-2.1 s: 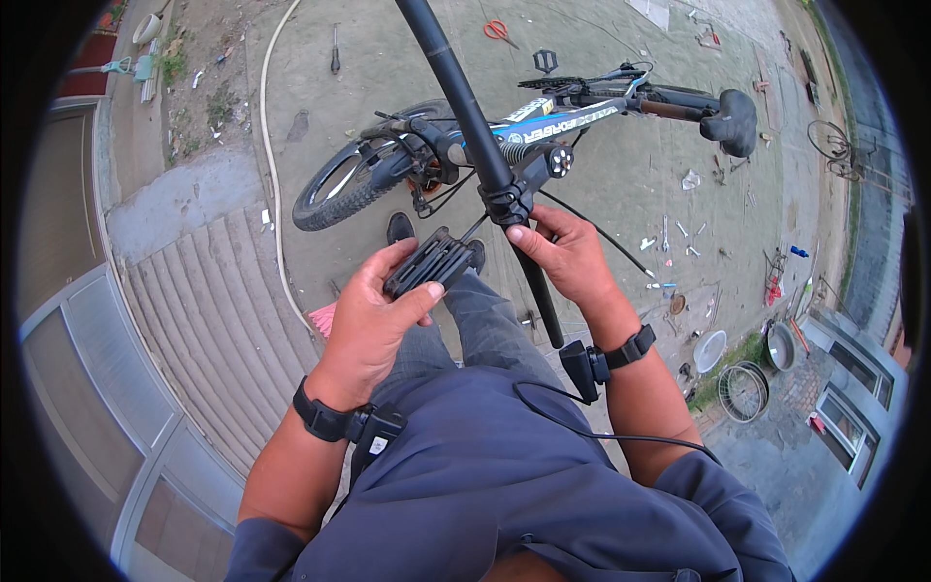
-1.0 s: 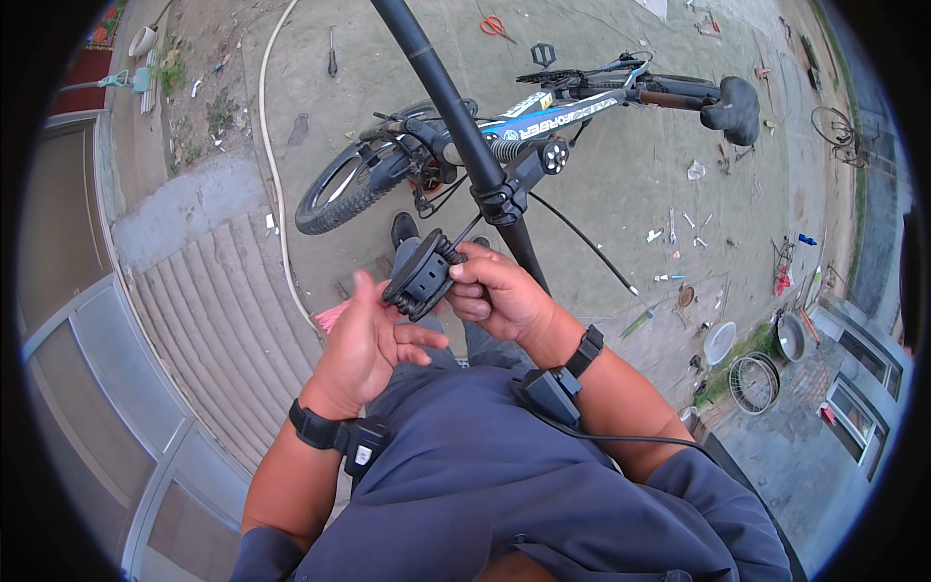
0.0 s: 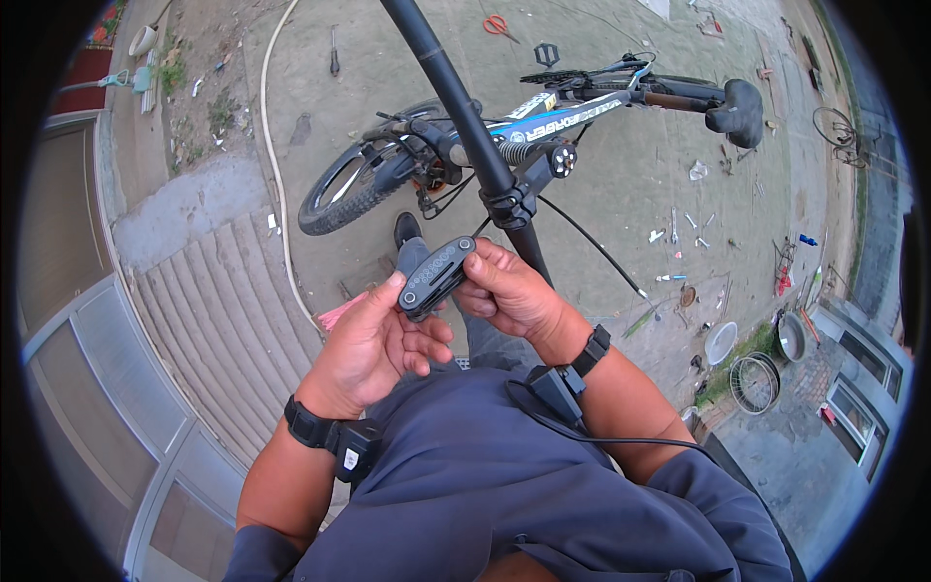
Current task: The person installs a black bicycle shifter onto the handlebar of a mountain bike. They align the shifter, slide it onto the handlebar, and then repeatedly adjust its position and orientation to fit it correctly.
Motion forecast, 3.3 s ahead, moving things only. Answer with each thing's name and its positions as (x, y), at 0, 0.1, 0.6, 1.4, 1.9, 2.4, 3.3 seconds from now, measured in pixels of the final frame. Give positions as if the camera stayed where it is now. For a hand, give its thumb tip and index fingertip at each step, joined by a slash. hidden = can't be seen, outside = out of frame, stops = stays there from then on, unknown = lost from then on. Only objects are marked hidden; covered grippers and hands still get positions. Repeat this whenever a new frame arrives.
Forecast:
left hand: (382, 272)/(438, 298) (382, 270)/(436, 292) (427, 310)/(413, 264) (419, 300)/(411, 266) (424, 300)/(424, 283) (407, 300)/(425, 290) (421, 292)/(421, 272)
right hand: (468, 257)/(456, 263) (469, 257)/(455, 262) (463, 253)/(438, 238) (478, 247)/(438, 244) (465, 244)/(439, 243) (454, 242)/(430, 248) (485, 252)/(442, 236)

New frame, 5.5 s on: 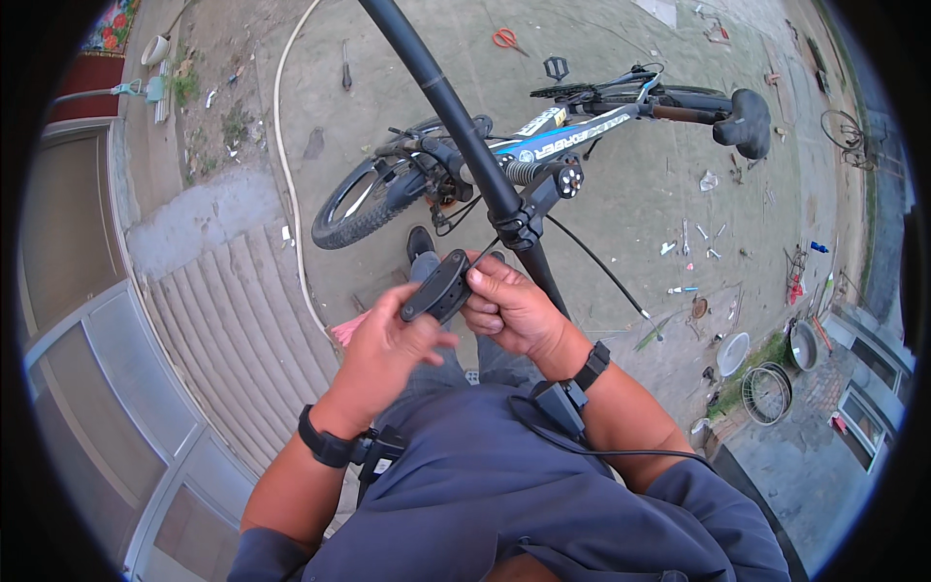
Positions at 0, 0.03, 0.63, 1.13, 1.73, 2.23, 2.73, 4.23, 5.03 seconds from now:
left hand: (433, 315)/(431, 293) (426, 307)/(436, 295) (429, 312)/(421, 296) (396, 288)/(447, 315) (390, 278)/(449, 307) (389, 272)/(462, 309) (442, 287)/(454, 286) (463, 307)/(458, 288) (458, 324)/(436, 274)
right hand: (472, 274)/(455, 259) (473, 273)/(455, 259) (473, 275)/(440, 258) (483, 280)/(467, 272) (486, 274)/(468, 270) (491, 271)/(473, 275) (488, 269)/(466, 265) (484, 259)/(443, 250) (482, 272)/(461, 273)

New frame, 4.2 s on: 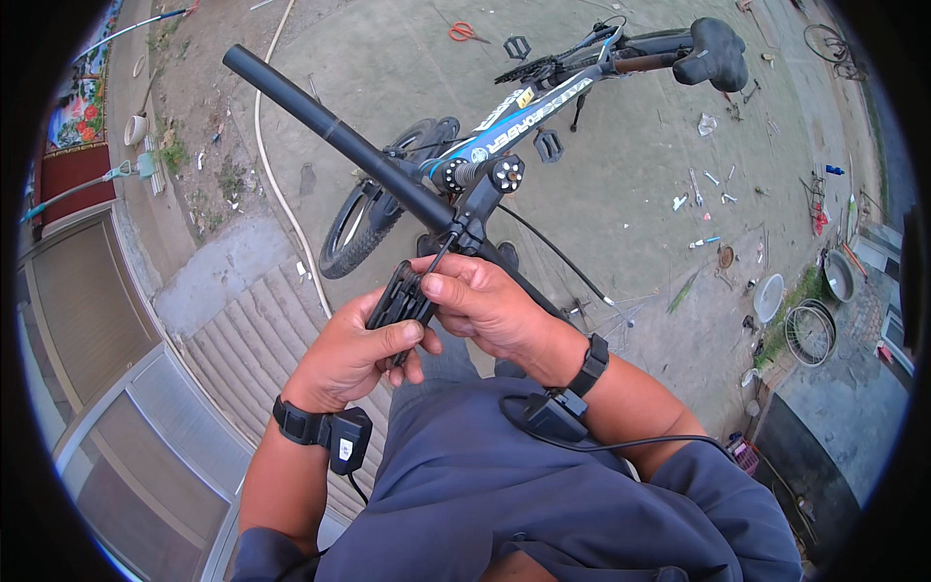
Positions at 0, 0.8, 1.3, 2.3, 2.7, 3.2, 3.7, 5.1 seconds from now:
black folding hex key multi-tool: (403, 308) (407, 303) (405, 316) (423, 300) (426, 303) (428, 298) (435, 299) (407, 309)
left hand: (419, 324)/(425, 303) (428, 337)/(400, 294) (425, 335)/(398, 296) (401, 287)/(437, 307) (400, 287)/(438, 309) (410, 287)/(437, 320) (447, 315)/(437, 296) (378, 284)/(437, 311)
right hand: (427, 276)/(400, 271) (441, 284)/(423, 288) (428, 287)/(431, 301) (448, 272)/(455, 285) (454, 268)/(456, 283) (462, 263)/(458, 284) (461, 261)/(442, 278) (435, 258)/(439, 288)

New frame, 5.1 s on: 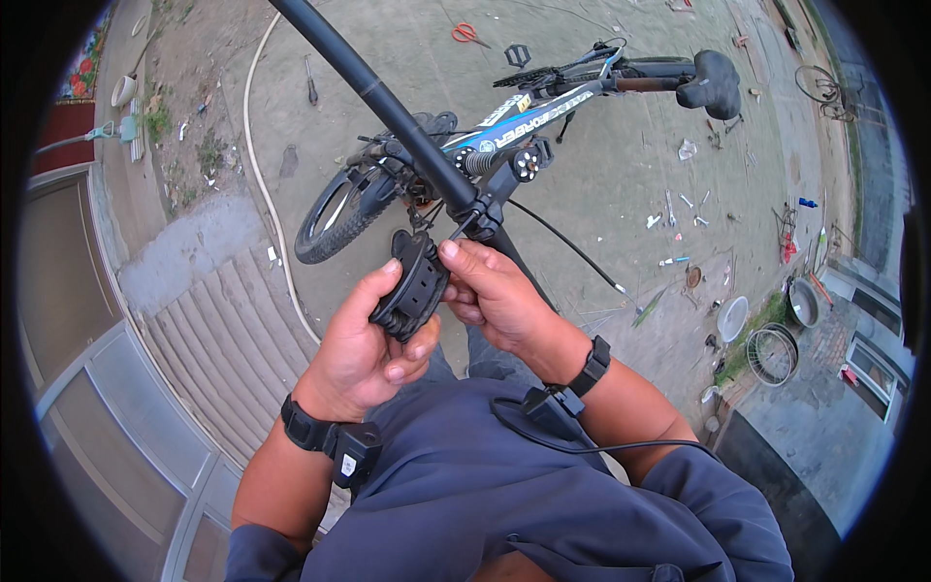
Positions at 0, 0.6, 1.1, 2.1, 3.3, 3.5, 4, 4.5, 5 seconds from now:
black folding hex key multi-tool: (413, 290) (421, 287) (419, 278) (351, 316) (377, 338) (397, 312) (410, 281) (413, 275) (405, 283)
small silver bolt: hidden hidden hidden (471, 289) (440, 271) (448, 251) (461, 217) stops
left hand: (387, 259)/(446, 293) (417, 273)/(451, 294) (443, 293)/(438, 291) (355, 310)/(371, 322) (375, 335)/(400, 348) (396, 322)/(412, 335) (403, 289)/(420, 312) (406, 277)/(425, 304) (395, 271)/(423, 301)
right hand: (447, 239)/(446, 271) (448, 240)/(455, 272) (447, 238)/(443, 268) (473, 277)/(445, 264) (436, 267)/(424, 259) (448, 247)/(432, 245) (469, 220)/(445, 215) stops

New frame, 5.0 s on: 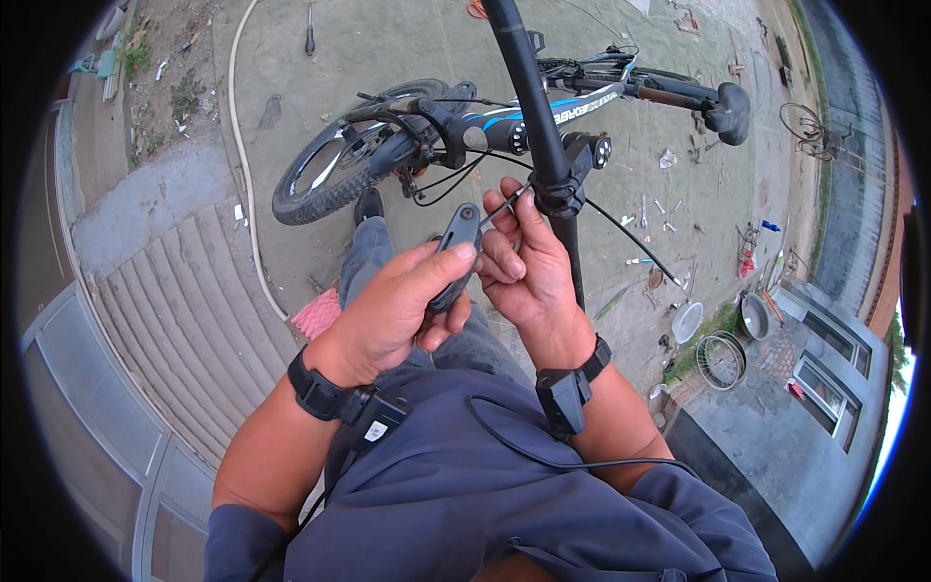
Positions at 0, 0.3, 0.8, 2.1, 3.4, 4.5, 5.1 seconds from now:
left hand: (463, 240)/(479, 277) (472, 243)/(481, 279) (487, 282)/(446, 229) (449, 263)/(466, 247) (437, 241)/(434, 238) (448, 278)/(437, 258) (427, 280)/(436, 224)
right hand: (533, 192)/(505, 184) (538, 194)/(506, 185) (512, 202)/(487, 213) (517, 197)/(490, 201) (523, 198)/(485, 203) (518, 214)/(485, 193) (497, 231)/(454, 204)

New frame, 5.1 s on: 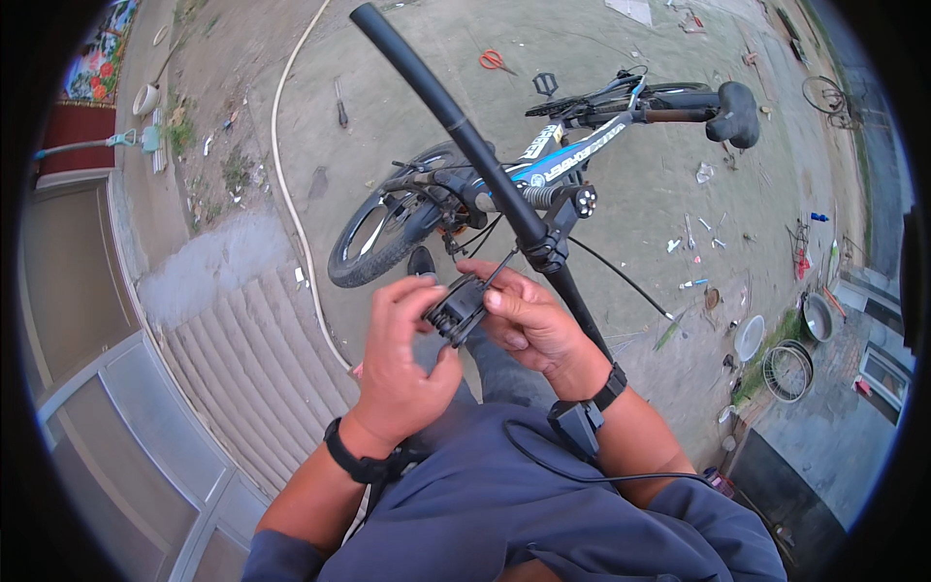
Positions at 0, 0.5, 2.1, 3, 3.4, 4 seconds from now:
black folding hex key multi-tool: (460, 308) (453, 311) (446, 308) (435, 299) (436, 297) (471, 315)
left hand: (438, 336)/(437, 292) (412, 312)/(465, 329) (409, 308)/(451, 322) (407, 320)/(397, 288) (382, 285)/(445, 293) (485, 351)/(456, 287)
right hand: (493, 291)/(463, 269) (477, 296)/(447, 260) (467, 279)/(441, 261) (462, 289)/(438, 269) (471, 288)/(441, 264) (501, 296)/(472, 282)

